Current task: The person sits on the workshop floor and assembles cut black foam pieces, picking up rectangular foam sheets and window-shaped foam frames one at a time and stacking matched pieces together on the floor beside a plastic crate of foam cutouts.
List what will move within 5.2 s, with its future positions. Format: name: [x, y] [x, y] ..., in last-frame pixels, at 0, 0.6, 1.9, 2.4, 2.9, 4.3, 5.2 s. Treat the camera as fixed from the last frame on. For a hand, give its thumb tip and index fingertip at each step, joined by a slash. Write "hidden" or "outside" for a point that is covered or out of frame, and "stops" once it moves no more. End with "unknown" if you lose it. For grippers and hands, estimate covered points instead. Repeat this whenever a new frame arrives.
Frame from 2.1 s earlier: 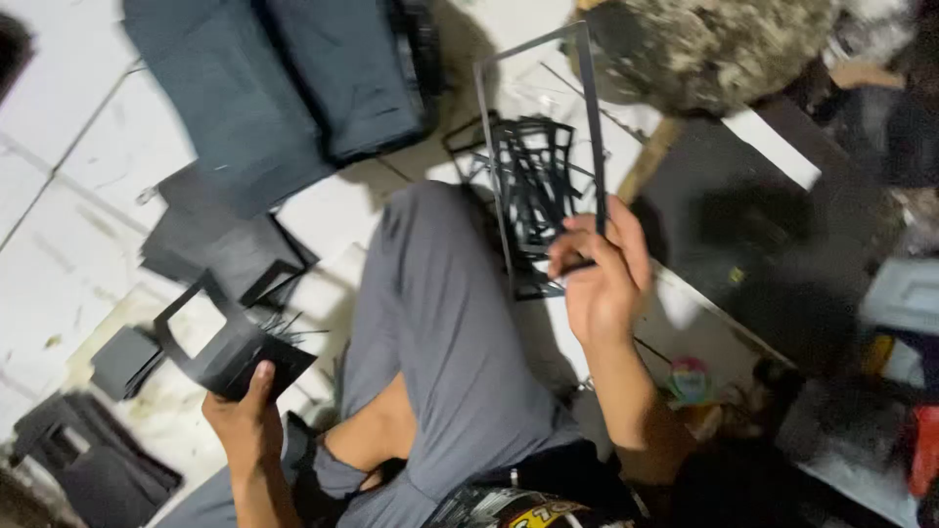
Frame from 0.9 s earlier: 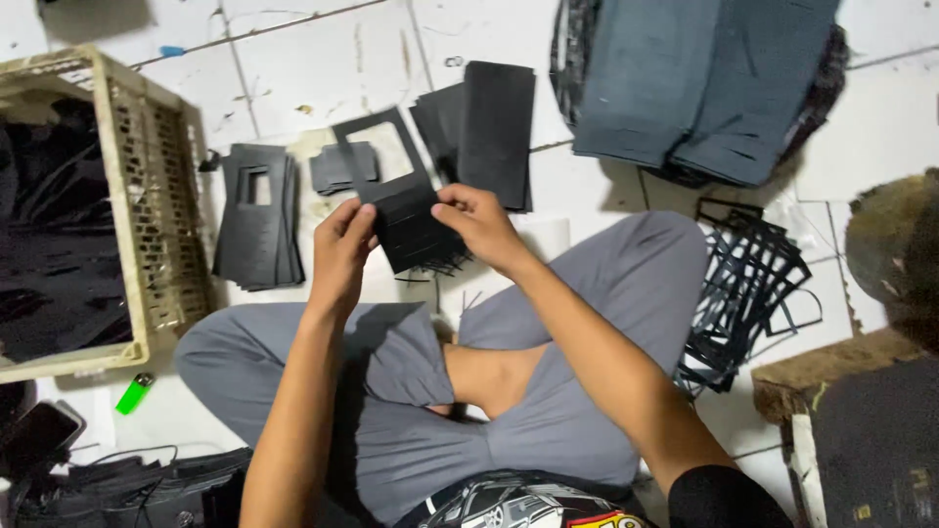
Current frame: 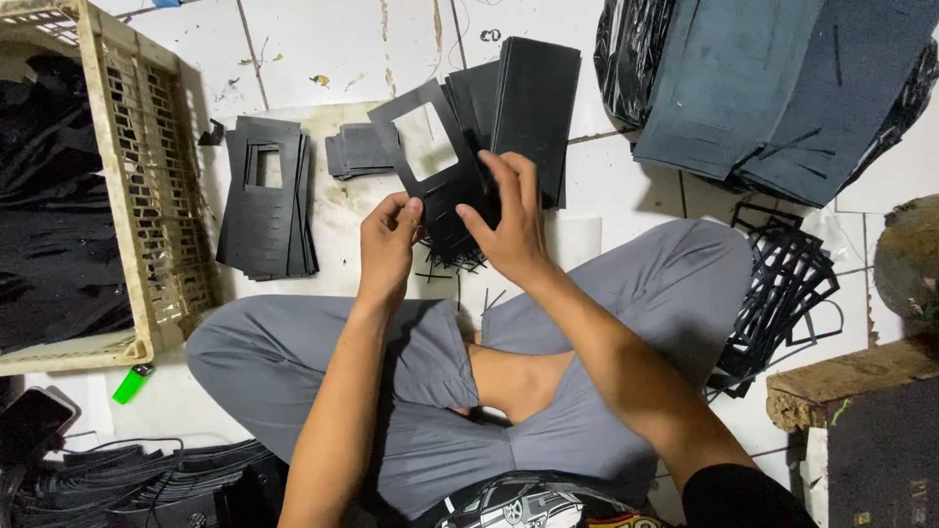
black foam panel with window and slots: [437, 169] [449, 191] [385, 171] [403, 175] [428, 176] [409, 164] [423, 168]
left hand: [416, 200]/[428, 202] [434, 208]/[442, 215] [384, 185]/[400, 199] [388, 185]/[408, 191] [421, 205]/[430, 197] [414, 197]/[409, 181] [426, 203]/[424, 186]
right hand: [461, 202]/[484, 151] [450, 213]/[446, 192] [467, 219]/[455, 229] [476, 200]/[460, 199] [463, 210]/[461, 210] [493, 228]/[485, 235] [459, 210]/[461, 185]

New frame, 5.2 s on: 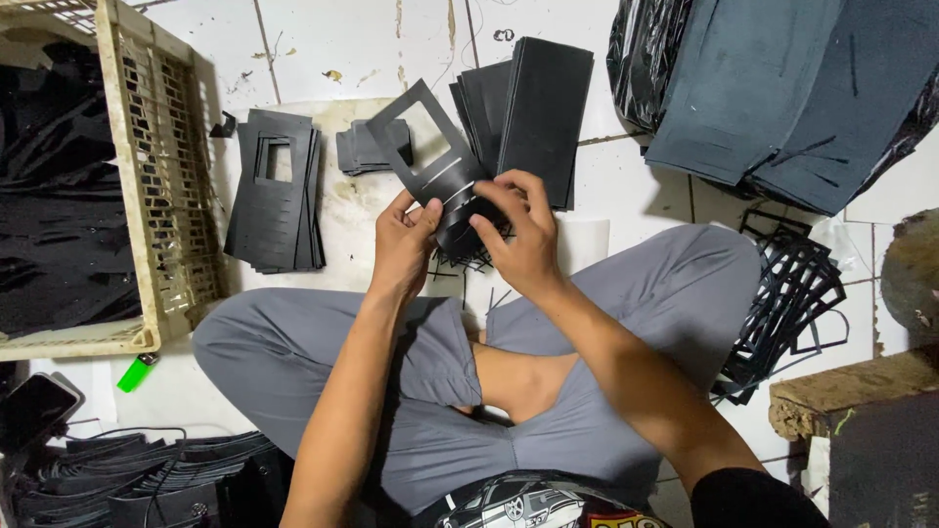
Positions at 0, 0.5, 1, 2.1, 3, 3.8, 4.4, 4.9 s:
black foam panel with window and slots: [437, 169] [408, 158] [435, 163] [442, 168] [428, 186] [464, 178] [470, 175] [463, 183]
left hand: [438, 203]/[436, 186] [407, 193]/[403, 179] [443, 201]/[432, 175] [440, 202]/[438, 195] [444, 211]/[424, 200] [448, 210]/[457, 201] [437, 198]/[449, 210] [444, 204]/[454, 219]
right hand: [471, 211]/[475, 186] [500, 208]/[498, 206] [483, 221]/[479, 224] [479, 216]/[479, 217] [463, 225]/[446, 231] [508, 182]/[478, 179] [482, 203]/[481, 198] [480, 198]/[480, 206]

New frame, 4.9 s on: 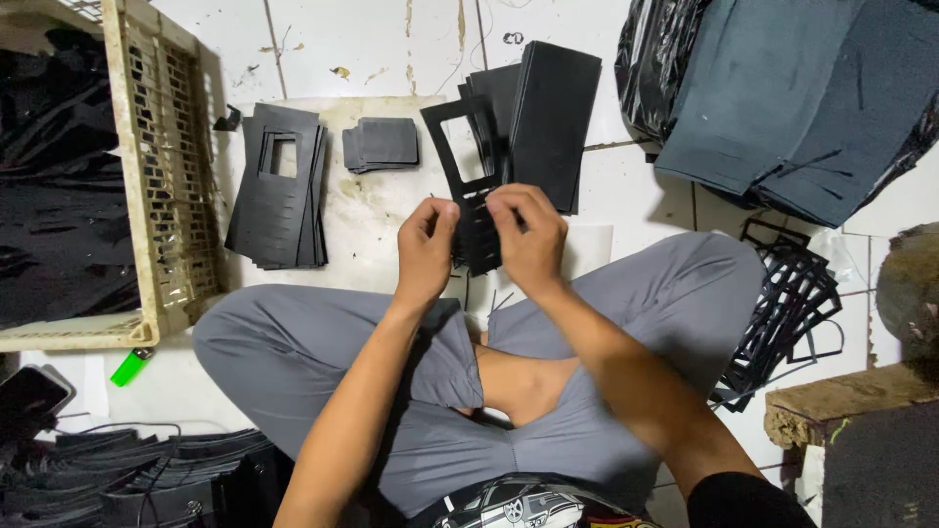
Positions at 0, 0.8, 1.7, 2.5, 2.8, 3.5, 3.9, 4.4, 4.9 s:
black foam panel with window and slots: [469, 183] [443, 168] [479, 185] [270, 186] stops
black foam panel with window and slots: [556, 126] [556, 126] [556, 126] [556, 126] [556, 126] [556, 126] [552, 127] [463, 203] [471, 234]
left hand: [453, 204]/[462, 219] [401, 187]/[417, 185] [407, 235]/[408, 217] [203, 242]/[169, 230] [307, 215]/[293, 190] [515, 197]/[516, 174] [508, 189]/[511, 170] [428, 171]/[439, 165] [438, 200]/[449, 206]
right hand: [490, 199]/[489, 207] [492, 212]/[485, 215] [517, 175]/[518, 159] [325, 156]/[320, 133] [427, 202]/[421, 191] [585, 186]/[580, 178] [589, 164]/[601, 160] [508, 253]/[508, 225] [473, 215]/[484, 155]

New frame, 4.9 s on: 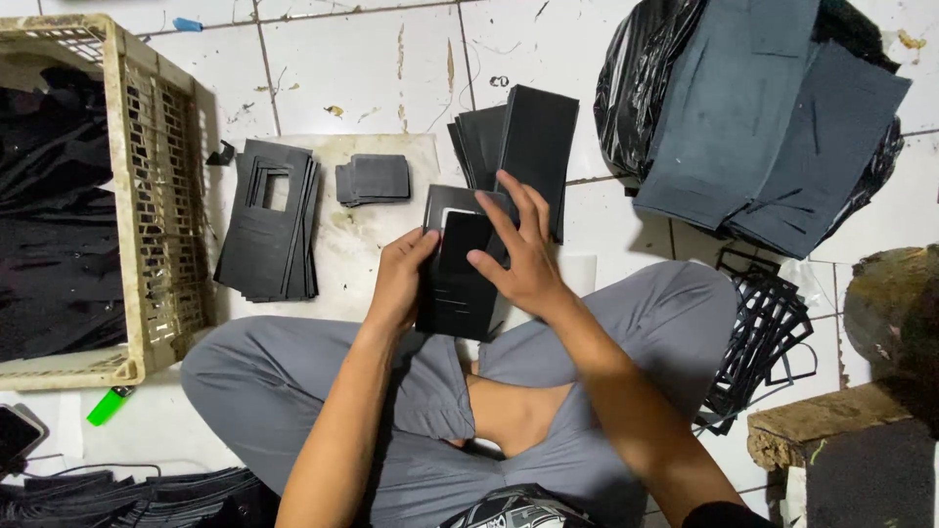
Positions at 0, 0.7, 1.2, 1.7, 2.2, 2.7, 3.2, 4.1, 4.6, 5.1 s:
black foam panel with window and slots: [462, 264] [466, 268] [506, 308] [453, 243] [475, 265] [462, 275] [463, 283] [467, 275] [461, 284] [490, 258]
small black foam rectangle: [465, 239] [538, 193] [409, 193] [376, 175] stops
thin black foam border frame: hidden hidden hidden hidden hidden hidden [461, 278] [464, 269] [439, 257] [461, 252]
left hand: [431, 233]/[442, 239] [435, 233]/[452, 235] [474, 266]/[490, 271] [400, 215]/[422, 208] [419, 206]/[428, 201] [450, 227]/[452, 234] [470, 238]/[470, 244] [438, 216]/[448, 231] [393, 213]/[417, 217] [446, 233]/[436, 204]
right hand: [466, 249]/[476, 193] [556, 187]/[549, 186] [436, 205]/[440, 187] [513, 193]/[469, 204] [494, 253]/[489, 250] [494, 230]/[494, 219] [500, 230]/[493, 237] [508, 214]/[492, 214] [473, 250]/[474, 251] [524, 203]/[518, 204]

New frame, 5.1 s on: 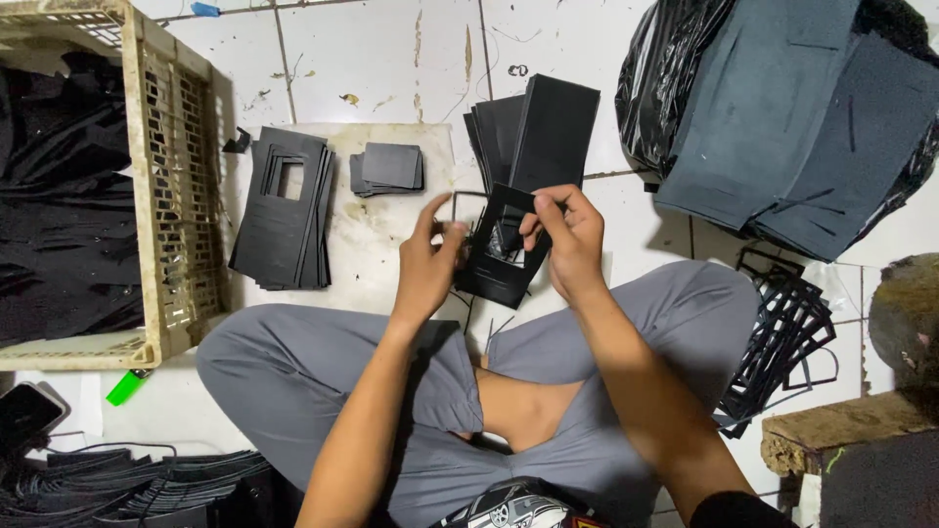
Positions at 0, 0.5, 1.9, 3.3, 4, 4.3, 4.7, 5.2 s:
black foam panel with window and slots: [503, 252] [505, 260] [412, 189] [475, 204] [449, 191] [455, 196] [443, 193] [440, 204]
left hand: [460, 226]/[451, 196] [461, 233]/[413, 186] [429, 198]/[422, 203] [457, 210]/[470, 212] [445, 213]/[458, 212] [438, 208]/[449, 206] [469, 222]/[461, 219] [478, 225]/[466, 228]
right hand: [540, 197]/[534, 198] [542, 205]/[533, 202] [489, 277]/[464, 258] [508, 222]/[504, 206] [491, 222]/[497, 214] [486, 228]/[488, 232] stops

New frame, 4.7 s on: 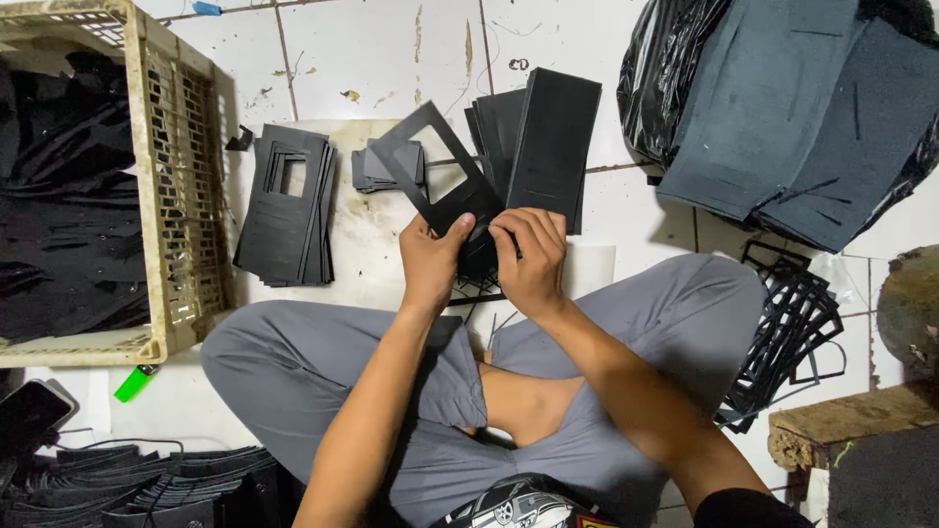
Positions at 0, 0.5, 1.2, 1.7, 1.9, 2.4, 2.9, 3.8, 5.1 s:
black foam panel with window and slots: [443, 188] [440, 199] [439, 199] [449, 204] [444, 193] [440, 193] [430, 198] [462, 206] [445, 200]
left hand: [470, 217]/[461, 215] [478, 219]/[467, 223] [480, 220]/[469, 211] [476, 223]/[467, 206] [478, 224]/[472, 208] [480, 229]/[470, 221] [451, 205]/[449, 199] [471, 221]/[467, 223] [466, 217]/[464, 224]
right hand: [491, 219]/[491, 226] [485, 222]/[490, 220] [475, 239]/[492, 212] [484, 239]/[488, 240] [483, 232]/[486, 235] [488, 236]/[495, 247] [515, 237]/[512, 247] [487, 230]/[501, 195] [475, 235]/[480, 224]

